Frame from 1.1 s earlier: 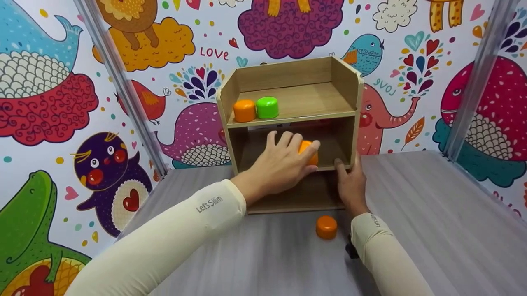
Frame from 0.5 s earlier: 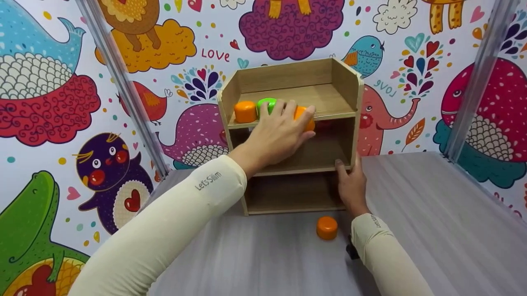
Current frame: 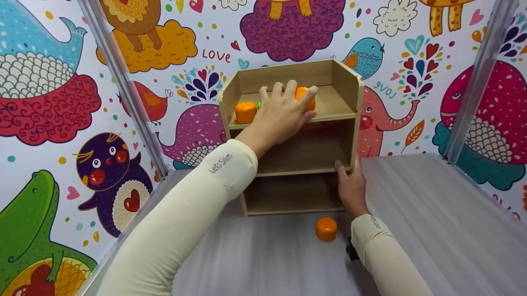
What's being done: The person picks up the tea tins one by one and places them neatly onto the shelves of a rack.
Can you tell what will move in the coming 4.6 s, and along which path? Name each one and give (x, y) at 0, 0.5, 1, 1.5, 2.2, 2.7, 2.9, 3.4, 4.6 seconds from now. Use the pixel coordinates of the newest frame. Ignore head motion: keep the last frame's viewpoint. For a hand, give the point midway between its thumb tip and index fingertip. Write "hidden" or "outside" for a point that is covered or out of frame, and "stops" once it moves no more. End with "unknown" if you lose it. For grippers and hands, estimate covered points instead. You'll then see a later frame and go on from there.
orange tea tin: (306, 99) (306, 92) (300, 101) (298, 103) stops
left hand: (316, 104) (317, 97) (312, 104) (310, 105) (310, 105) (311, 104) (315, 113) (326, 181) (339, 234)

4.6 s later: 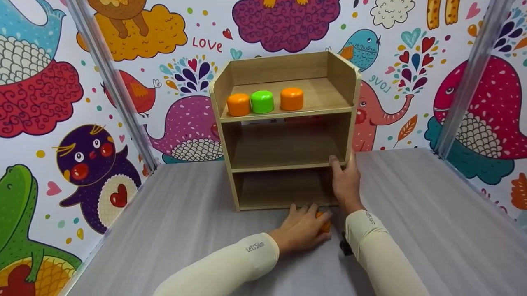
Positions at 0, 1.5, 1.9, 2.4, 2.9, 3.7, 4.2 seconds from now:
orange tea tin: (322, 222) (317, 207) (320, 177) (331, 134) (334, 102) (328, 95) (326, 97)
left hand: (332, 229) (327, 215) (330, 185) (343, 143) (346, 110) (339, 101) (337, 101)

